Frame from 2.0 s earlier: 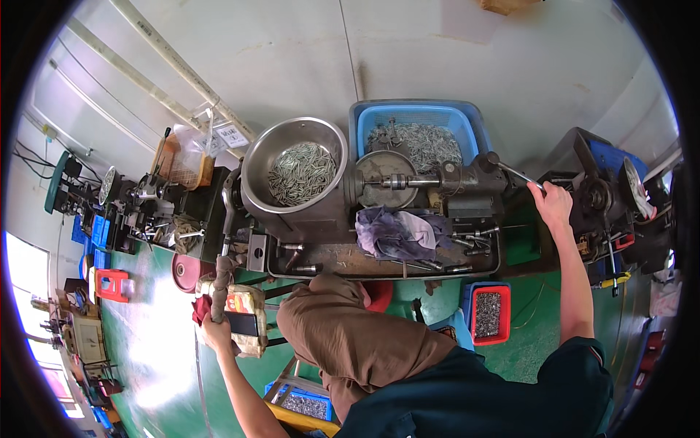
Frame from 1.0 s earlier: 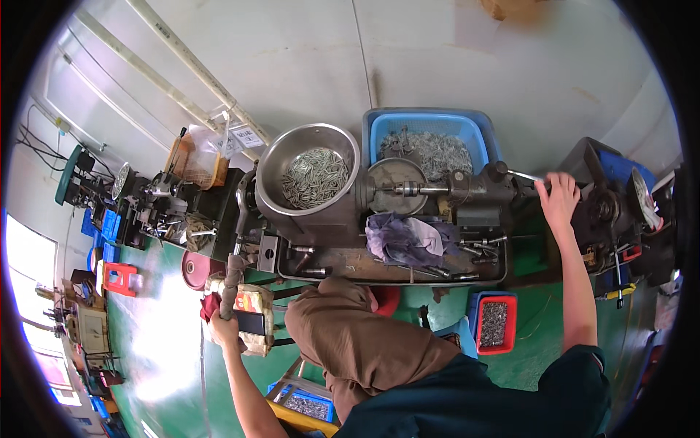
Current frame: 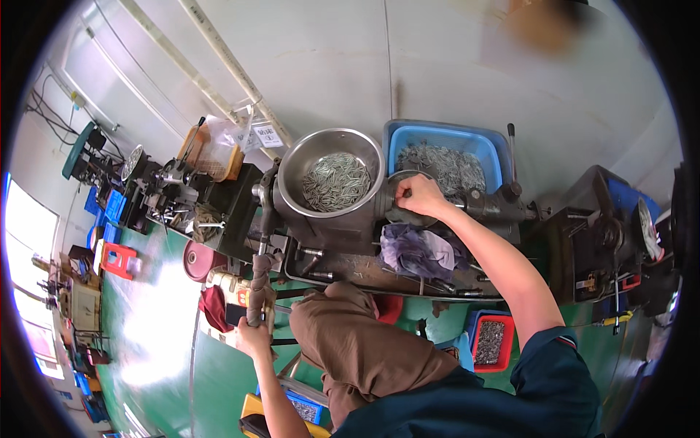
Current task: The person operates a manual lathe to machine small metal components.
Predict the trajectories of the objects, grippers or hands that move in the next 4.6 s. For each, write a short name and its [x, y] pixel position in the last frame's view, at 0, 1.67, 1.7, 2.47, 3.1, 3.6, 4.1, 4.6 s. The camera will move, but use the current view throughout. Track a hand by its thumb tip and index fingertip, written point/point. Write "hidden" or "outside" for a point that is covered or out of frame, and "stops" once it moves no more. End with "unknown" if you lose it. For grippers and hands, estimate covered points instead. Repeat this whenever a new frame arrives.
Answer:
cloth-wrapped collet lever: [261, 261] [263, 261] [264, 260] [263, 262] [244, 255] stops
steel tailstock lever with black grip: [513, 153] [513, 153] [513, 153] [513, 153] [513, 153] [530, 163] [541, 208] [541, 209]
small metal pin: hidden [400, 185] [401, 190] [394, 198] stops
left hand: [258, 320]/[252, 323] [260, 320]/[252, 322] [261, 320]/[251, 321] [259, 320]/[252, 324] [230, 308]/[224, 306] stops
right hand: [402, 202]/[402, 198] [406, 184]/[408, 179] [404, 190]/[406, 185] [400, 201]/[400, 195] [400, 198]/[401, 194] [520, 152]/[526, 155] [550, 217]/[563, 230] [550, 218]/[562, 231]

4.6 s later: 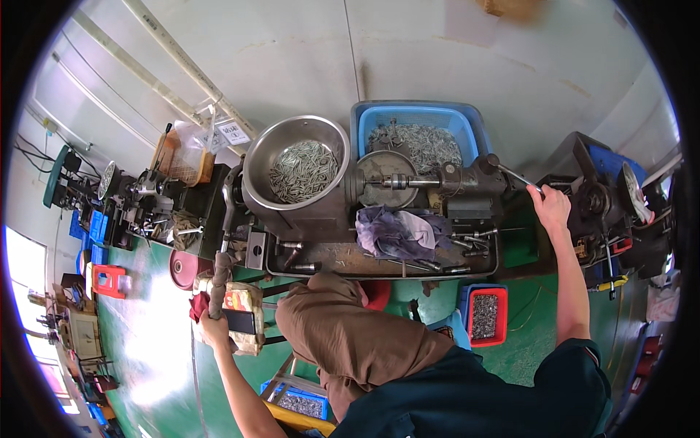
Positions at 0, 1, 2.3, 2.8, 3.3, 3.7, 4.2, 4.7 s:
cloth-wrapped collet lever: [223, 260] [224, 258] [240, 263] stops
steel tailstock lever with black grip: [521, 178] [509, 137] [487, 124] stops
small metal pin: hidden hidden hidden hidden [371, 149] [367, 182] stops
left hand: [219, 313]/[209, 309] [219, 312]/[213, 312] [248, 322]/[241, 324] stops
right hand: [531, 187]/[545, 199] [482, 144]/[489, 135] [342, 129]/[344, 130] [308, 173]/[305, 168] [374, 150]/[375, 146] [374, 183]/[372, 177] stops

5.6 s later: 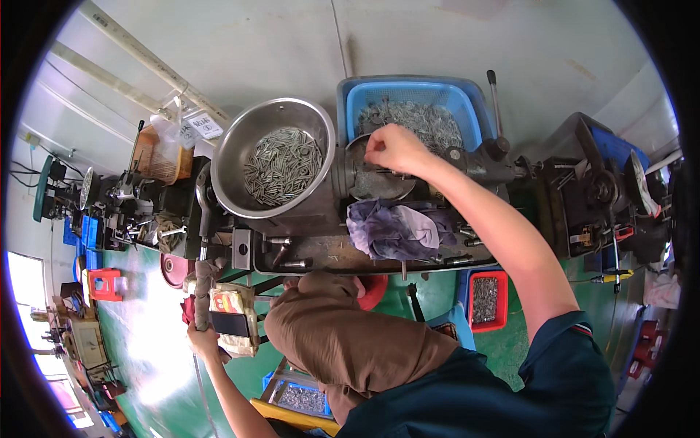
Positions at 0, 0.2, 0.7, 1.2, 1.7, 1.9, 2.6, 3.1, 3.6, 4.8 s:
cloth-wrapped collet lever: [203, 266] [202, 270] [204, 269] [206, 265] [207, 262] [207, 262] [208, 260] [218, 262] [228, 265] [228, 262]
steel tailstock lever with black grip: [495, 104] [495, 104] [527, 147] [533, 167] [532, 167] [532, 167] [500, 104] stops
small metal pin: [362, 168] [362, 168] [362, 168] [362, 168] [362, 168] [362, 168] [362, 168] [359, 170] [377, 158] hidden
left hand: [208, 322]/[199, 318] [207, 326]/[199, 321] [208, 325]/[202, 322] [209, 322]/[203, 320] [209, 319]/[203, 317] [207, 317]/[201, 316] [211, 317]/[205, 317] [225, 325]/[218, 326] [242, 328]/[237, 330] [240, 327]/[235, 331]
right hand: [373, 159]/[375, 153] [415, 123]/[413, 123] [538, 139]/[545, 140] [543, 176]/[559, 190] [541, 175]/[557, 188] [541, 175]/[556, 188] [432, 134]/[437, 126] [367, 172]/[366, 167] [386, 156]/[387, 148] [354, 113]/[351, 107]

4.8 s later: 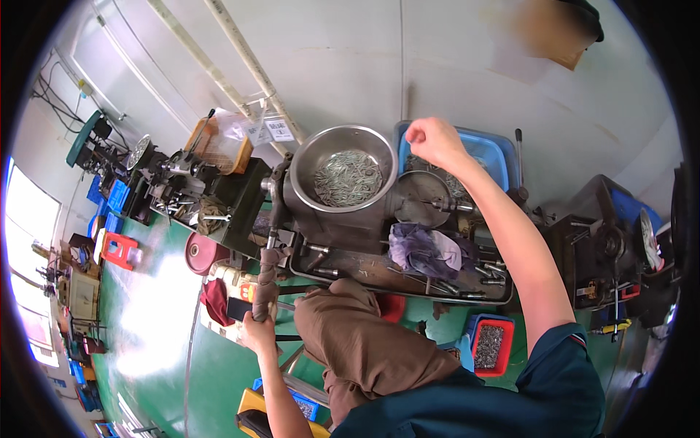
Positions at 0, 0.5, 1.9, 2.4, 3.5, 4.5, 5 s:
cloth-wrapped collet lever: [269, 254] [266, 255] [247, 251] [247, 252] [247, 250] [246, 250] [259, 254]
steel tailstock lever with black grip: [521, 157] [521, 157] [521, 157] [545, 190] [547, 213] [523, 158] [523, 158]
small metal pin: [409, 142] [407, 196] stops
left hand: [263, 315]/[257, 318] [264, 316]/[254, 317] [232, 302]/[224, 299] [234, 302]/[224, 299] [234, 302]/[224, 296] [233, 301]/[226, 300] [251, 311]/[242, 311]
right hand: [411, 150]/[410, 145] [411, 201]/[411, 191] [424, 180]/[425, 177] [547, 182]/[554, 186] [552, 222]/[565, 235] [443, 185]/[446, 179] [409, 201]/[409, 198]

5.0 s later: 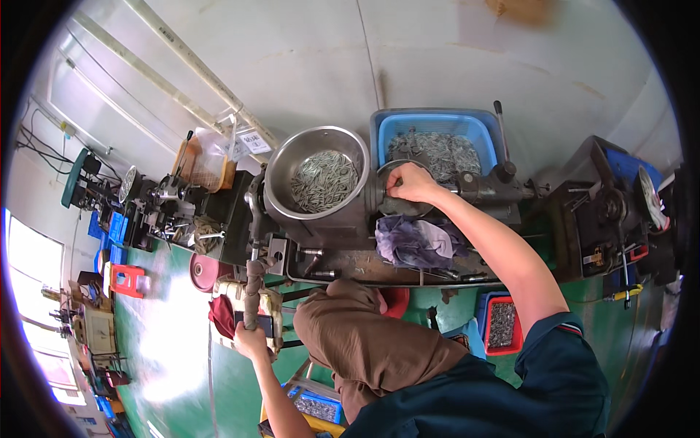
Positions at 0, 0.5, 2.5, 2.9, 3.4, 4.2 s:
steel tailstock lever with black grip: [502, 130] [502, 130] [502, 130] [502, 130] [502, 130] [537, 185]
left hand: [255, 323]/[246, 324] [267, 326]/[260, 328] [265, 328]/[258, 331] [254, 324]/[247, 325] [235, 316]/[229, 314] [237, 315]/[229, 315]
right hand: [392, 194]/[392, 190] [417, 163]/[420, 155] [393, 194]/[391, 187] [391, 192]/[390, 185] [415, 156]/[417, 153] [548, 193]/[564, 206]

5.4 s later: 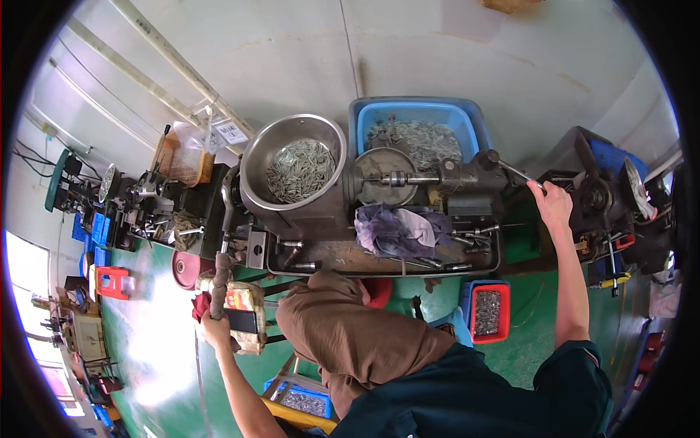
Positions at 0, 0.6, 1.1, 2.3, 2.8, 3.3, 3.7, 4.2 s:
cloth-wrapped collet lever: [223, 260] [223, 259] [235, 262] [242, 261] [241, 261] [239, 261] [240, 261] [225, 260]
steel tailstock lever with black grip: [521, 174] [490, 119] stops
small metal pin: hidden hidden hidden hidden [371, 147] [365, 180] stops
left hand: [221, 313]/[212, 310] [219, 312]/[212, 312] [241, 321]/[233, 323] [249, 321]/[243, 324] [248, 320]/[240, 324] [248, 324]/[240, 325] [248, 321]/[241, 324] [221, 314]/[214, 313]
right hand: [531, 183]/[546, 196] [403, 161]/[404, 157] [370, 182]/[372, 178] [311, 162]/[312, 162] [374, 147]/[375, 143] [375, 182]/[372, 177] stops

